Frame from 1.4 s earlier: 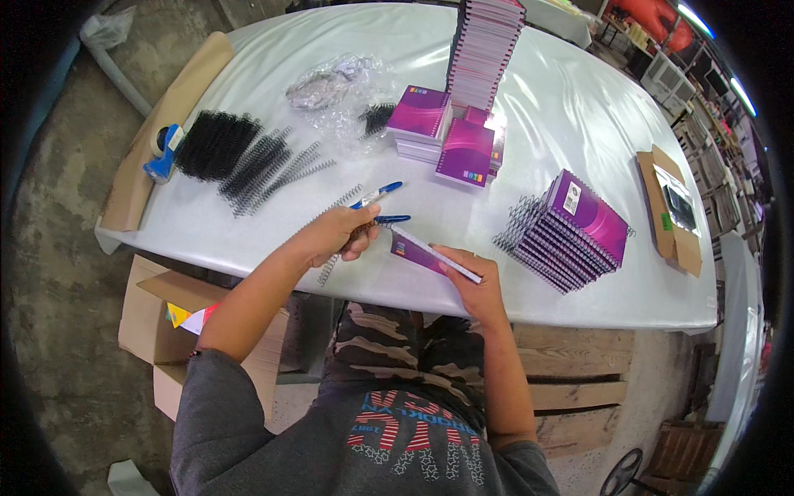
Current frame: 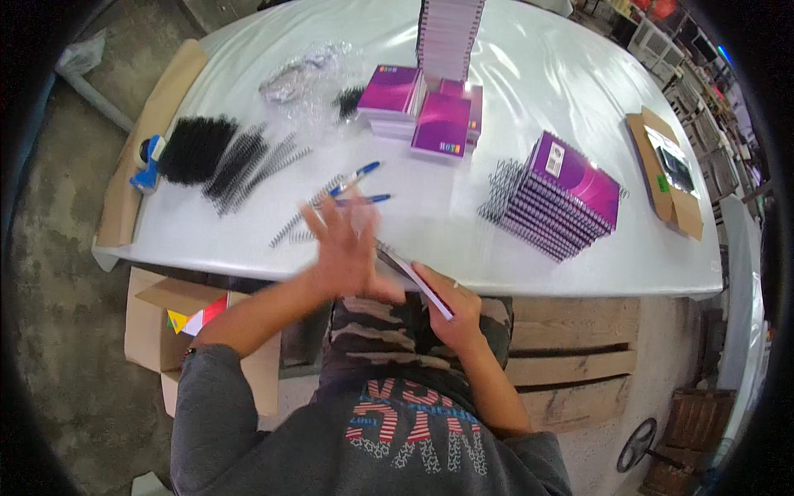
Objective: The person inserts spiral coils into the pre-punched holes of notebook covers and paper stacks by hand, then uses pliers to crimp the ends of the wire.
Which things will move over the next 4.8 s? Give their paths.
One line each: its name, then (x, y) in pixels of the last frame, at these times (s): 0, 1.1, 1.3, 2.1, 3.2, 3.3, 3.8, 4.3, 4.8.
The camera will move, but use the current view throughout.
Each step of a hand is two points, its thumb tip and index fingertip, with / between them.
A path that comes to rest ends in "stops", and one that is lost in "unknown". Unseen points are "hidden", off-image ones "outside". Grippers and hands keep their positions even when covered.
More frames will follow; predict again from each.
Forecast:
purple notebook: (416, 281) (425, 282) (419, 304) (434, 296) (438, 317) (460, 318) (582, 179) stops
purple notebook: (442, 124) (442, 124) (442, 124) (442, 124) (442, 124) (442, 124) (442, 124) (446, 126) (412, 251)
black spiral coil: (333, 236) (394, 250) (401, 253) (449, 276) (458, 302) (480, 305) (594, 164) stops
left hand: (402, 304)/(372, 222) (410, 349)/(424, 287) (417, 335)/(417, 279) (415, 268)/(423, 252) (430, 290)/(437, 279) (448, 294)/(455, 282) (547, 146)/(537, 136) (442, 150)/(450, 127) (359, 247)/(370, 198)
right hand: (431, 292)/(420, 268) (422, 292)/(418, 261) (407, 297)/(402, 267) (433, 298)/(444, 253) (438, 309)/(443, 287) (461, 311)/(473, 283) (615, 214)/(615, 201) (605, 258)/(608, 257) (447, 250)/(437, 232)

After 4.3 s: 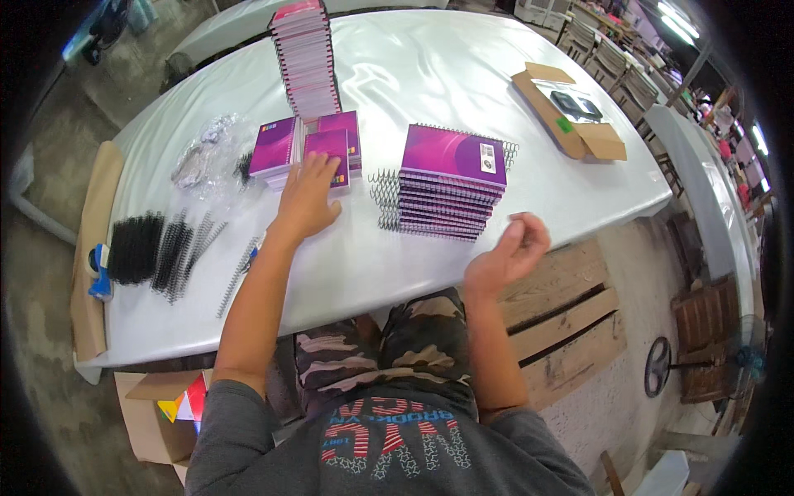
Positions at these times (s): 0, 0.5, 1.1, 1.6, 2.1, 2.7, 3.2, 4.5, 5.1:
purple notebook: (328, 156) (320, 279) (327, 270) (324, 267) (326, 267) (325, 272) (326, 273) (327, 280) (335, 275)
black spiral coil: (237, 278) (237, 278) (237, 278) (256, 264) (259, 262) (252, 258) (244, 272) (254, 282) (201, 298)
left hand: (330, 180)/(330, 156) (273, 292)/(269, 247) (283, 271)/(279, 251) (251, 258)/(256, 266) (262, 261)/(268, 282) (262, 251)/(260, 257) (281, 269)/(279, 258) (276, 267)/(272, 275) (289, 282)/(290, 265)
right hand: (505, 218)/(511, 216) (355, 268)/(344, 255) (341, 281)/(333, 262) (341, 273)/(327, 254) (341, 273)/(329, 255) (339, 276)/(328, 260) (339, 279)/(328, 263) (343, 283)/(328, 269) (356, 274)/(348, 259)

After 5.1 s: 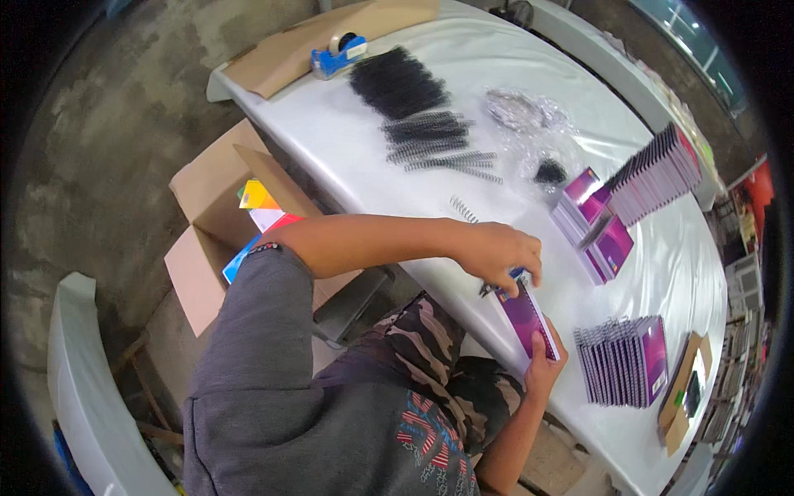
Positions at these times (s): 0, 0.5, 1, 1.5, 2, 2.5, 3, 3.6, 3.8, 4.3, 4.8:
purple notebook: (527, 317) (529, 325) (519, 333) (507, 349) (516, 350) (505, 344) (522, 348) (541, 373) (535, 372) (543, 379) (538, 383)
black spiral coil: (474, 221) (479, 225) (512, 256) (472, 243) (492, 282) (497, 268) (543, 284) (553, 361) (549, 354) (557, 380) (548, 380)
left hand: (517, 291)/(527, 281) (524, 302)/(543, 279) (479, 364)/(515, 300) (507, 359)/(539, 286) (467, 367)/(507, 318) (464, 362)/(504, 313) (479, 388)/(522, 314) (536, 344)/(540, 336) (532, 347)/(540, 341) (533, 368)/(547, 361) (534, 360)/(545, 356)
right hand: (535, 333)/(539, 317) (532, 335)/(537, 319) (510, 340)/(515, 323) (508, 345)/(512, 329) (506, 344)/(520, 323) (487, 334)/(512, 312) (491, 344)/(545, 321) (544, 363)/(553, 354) (534, 364)/(538, 354) (523, 382)/(535, 363) (522, 380)/(542, 363)

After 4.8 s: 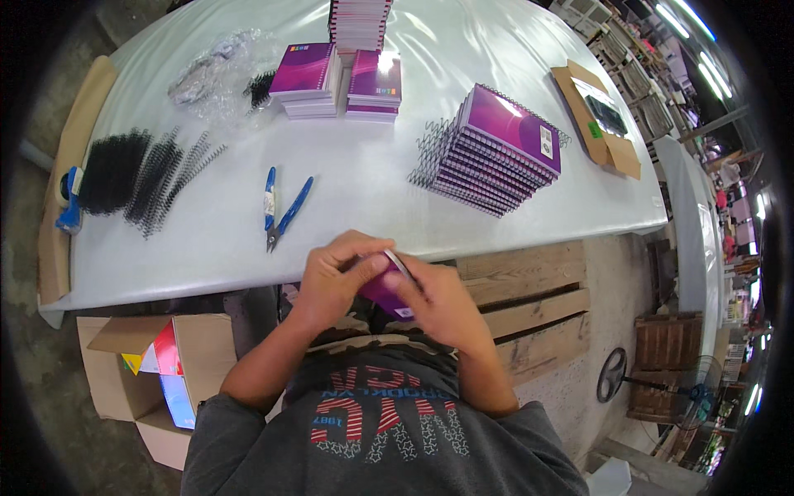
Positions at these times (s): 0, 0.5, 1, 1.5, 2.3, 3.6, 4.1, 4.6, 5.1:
purple notebook: (390, 285) (393, 298) (393, 297) (386, 312) (515, 124) stops
purple notebook: (301, 67) (301, 67) (301, 67) (301, 67) (301, 67) (302, 70) (314, 74) (363, 71) (308, 205)
blue-handled pliers: (279, 216) (279, 216) (279, 216) (279, 216) (279, 216) (279, 216) (280, 132) (276, 138) (276, 138)
black spiral coil: (403, 267) (403, 271) (405, 273) (400, 298) (512, 147) stops
left hand: (380, 257)/(388, 242) (380, 272)/(388, 257) (381, 274)/(388, 265) (369, 297)/(372, 289) (460, 100)/(456, 95) (247, 308)/(237, 269) (296, 177)/(284, 151) (300, 205)/(292, 181) (284, 217)/(275, 187)
right hand: (390, 283)/(396, 247) (390, 278)/(393, 268) (398, 283)/(403, 270) (390, 305)/(400, 290) (545, 152)/(556, 153) (319, 80)/(316, 104) (341, 83)/(330, 97) (358, 84)/(349, 98) (355, 214)/(365, 204)

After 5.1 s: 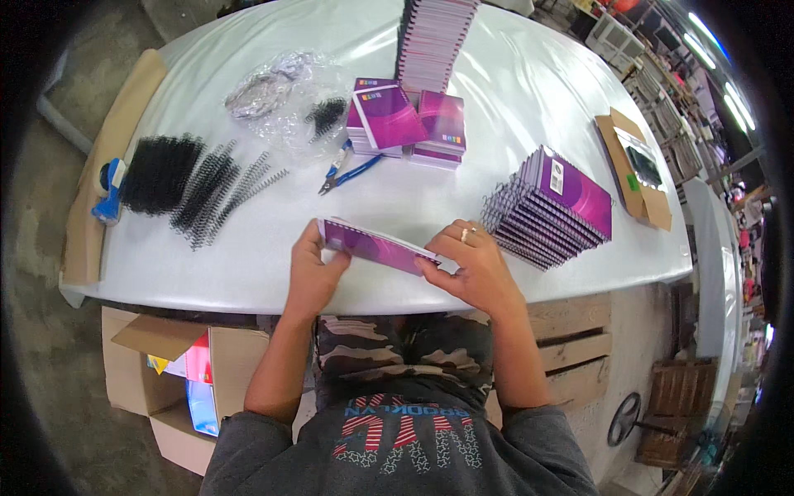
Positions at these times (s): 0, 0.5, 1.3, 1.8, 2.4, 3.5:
purple notebook: (378, 248) (406, 265) (419, 266) (418, 265) (419, 269) (380, 317)
black spiral coil: hidden hidden (349, 249) (350, 250) (319, 235) (301, 266)
left hand: (348, 253)/(341, 222) (308, 230)/(309, 208) (342, 242)/(338, 251) (345, 229)/(337, 271) (359, 253)/(358, 230) (369, 337)/(327, 270)
right hand: (422, 262)/(433, 253) (417, 272)/(406, 249) (427, 271)/(417, 248) (425, 272)/(416, 251) (421, 276)/(411, 254) (385, 314)/(373, 290)

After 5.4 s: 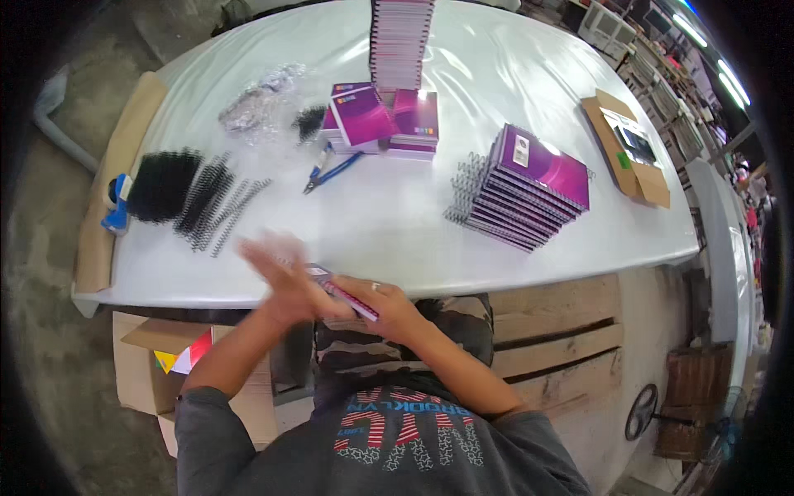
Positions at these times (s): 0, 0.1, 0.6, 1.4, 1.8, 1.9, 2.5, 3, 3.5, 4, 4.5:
purple notebook: (347, 295) (358, 295) (328, 280) (405, 279) (403, 278) (407, 284) (400, 289) (403, 294) (401, 294) (403, 300) (407, 318)
black spiral coil: (295, 265) (308, 256) (322, 275) (408, 248) (407, 252) (420, 257) (410, 263) (415, 267) (418, 273) (417, 280) (414, 306)
left hand: (361, 311)/(313, 254) (363, 327)/(324, 265) (370, 312)/(326, 280) (362, 316)/(350, 268) (380, 249)/(388, 236) (386, 252)/(394, 239) (383, 259)/(389, 247) (384, 265)/(386, 252) (382, 269)/(385, 258) (381, 275)/(389, 265) (391, 303)/(391, 293)
right hand: (349, 314)/(340, 279) (351, 307)/(342, 272) (346, 304)/(331, 270) (362, 336)/(378, 260) (407, 267)/(409, 255) (409, 267)/(410, 256) (407, 270)/(406, 263) (406, 273)/(410, 260) (403, 278)/(407, 266) (407, 286)/(409, 276) (411, 311)/(413, 299)

